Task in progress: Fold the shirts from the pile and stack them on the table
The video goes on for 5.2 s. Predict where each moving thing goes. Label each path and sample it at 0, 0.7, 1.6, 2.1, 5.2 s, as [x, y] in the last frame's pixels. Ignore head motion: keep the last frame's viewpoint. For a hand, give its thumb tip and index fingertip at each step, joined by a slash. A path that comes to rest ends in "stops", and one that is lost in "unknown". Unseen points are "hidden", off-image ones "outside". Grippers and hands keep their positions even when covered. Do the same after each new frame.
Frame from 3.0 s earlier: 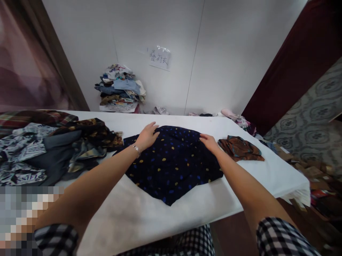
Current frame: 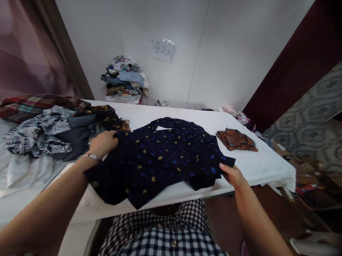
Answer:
navy shirt with blue and yellow dots: [163, 158] [165, 148] [172, 147] [202, 70] [165, 142]
left hand: [120, 134]/[120, 134] [145, 174]/[148, 174] [123, 154]/[128, 153] [129, 42]/[126, 45] [115, 144]/[106, 143]
right hand: [219, 163]/[213, 156] [240, 142]/[231, 138] [226, 165]/[226, 164] unknown

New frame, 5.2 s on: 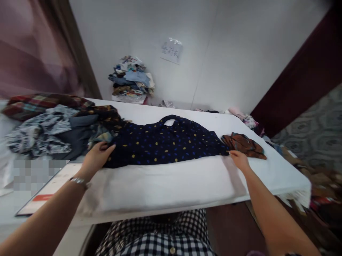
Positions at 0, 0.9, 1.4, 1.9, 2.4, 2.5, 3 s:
left hand: [116, 145]/[108, 143] [104, 157]/[106, 154] [111, 158]/[109, 155] [140, 146]/[141, 146] [145, 148]/[146, 141] [146, 150]/[146, 144] [212, 158]/[214, 151]

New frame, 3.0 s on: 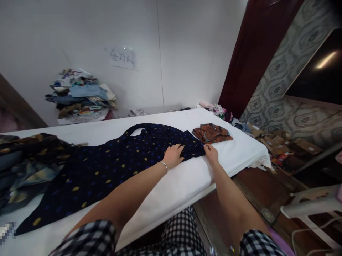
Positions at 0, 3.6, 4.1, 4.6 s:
navy shirt with blue and yellow dots: [128, 162] [134, 161] [136, 160] [139, 160]
left hand: [183, 156]/[184, 149] [63, 184]/[59, 180] [92, 203]/[103, 193] [68, 208]/[85, 198]
right hand: [204, 145]/[203, 146] [177, 153]/[173, 152] [199, 153]/[192, 150] [208, 153]/[201, 152]

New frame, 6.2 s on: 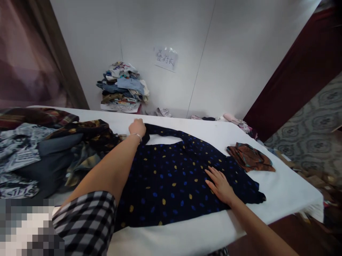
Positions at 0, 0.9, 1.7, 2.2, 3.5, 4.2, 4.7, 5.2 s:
navy shirt with blue and yellow dots: [179, 179] [177, 180] [175, 182] [172, 182] [174, 185] [177, 190] [164, 187] [171, 189]
left hand: [144, 125]/[142, 124] [137, 146]/[135, 142] [143, 155]/[140, 148] [142, 154]/[140, 148] [126, 182]/[124, 182] [148, 180]/[142, 179] [192, 183]/[191, 177] [210, 213]/[209, 195]
right hand: [207, 181]/[204, 171] [207, 181]/[205, 171] [165, 133]/[165, 132] [184, 116]/[182, 115] [258, 182]/[253, 172] [255, 170]/[256, 153] [222, 154]/[220, 151] unknown

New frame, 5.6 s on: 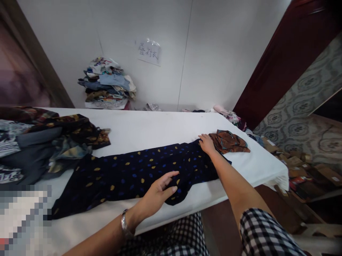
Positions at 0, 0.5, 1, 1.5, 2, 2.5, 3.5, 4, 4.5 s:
navy shirt with blue and yellow dots: [150, 172] [151, 170] [159, 168] [155, 169] [157, 168] [158, 168] [152, 171] [153, 169] [157, 167]
left hand: [178, 187]/[179, 173] [174, 182]/[176, 170] [160, 174]/[155, 157] [129, 186]/[126, 173] [119, 175]/[117, 167] [132, 157]/[126, 162] [80, 170]/[81, 167] [91, 188]/[101, 178] [102, 158]/[100, 158]
right hand: [201, 141]/[198, 135] [204, 140]/[203, 140] [195, 155]/[190, 153] [203, 166]/[197, 160] [204, 162]/[198, 160] [202, 163]/[198, 160] [196, 148]/[192, 145] [201, 159]/[197, 154] [196, 147]/[194, 144]

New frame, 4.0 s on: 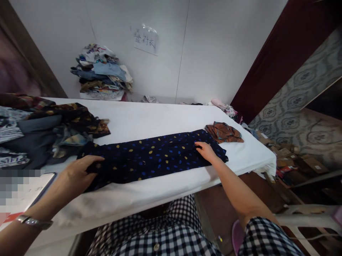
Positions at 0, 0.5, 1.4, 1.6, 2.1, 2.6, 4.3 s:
navy shirt with blue and yellow dots: [152, 156] [157, 154] [155, 156] [154, 157] [162, 157] [158, 158] hidden
left hand: [96, 171]/[104, 162] [104, 145]/[102, 145] [101, 149]/[103, 153] [97, 150]/[98, 153] [122, 162]/[116, 157] [105, 139]/[102, 146] unknown
right hand: [197, 148]/[194, 144] [193, 137]/[191, 135] [196, 145]/[192, 144] [201, 141]/[197, 140] [194, 138]/[193, 136] [199, 135]/[198, 135] [188, 141]/[189, 137]

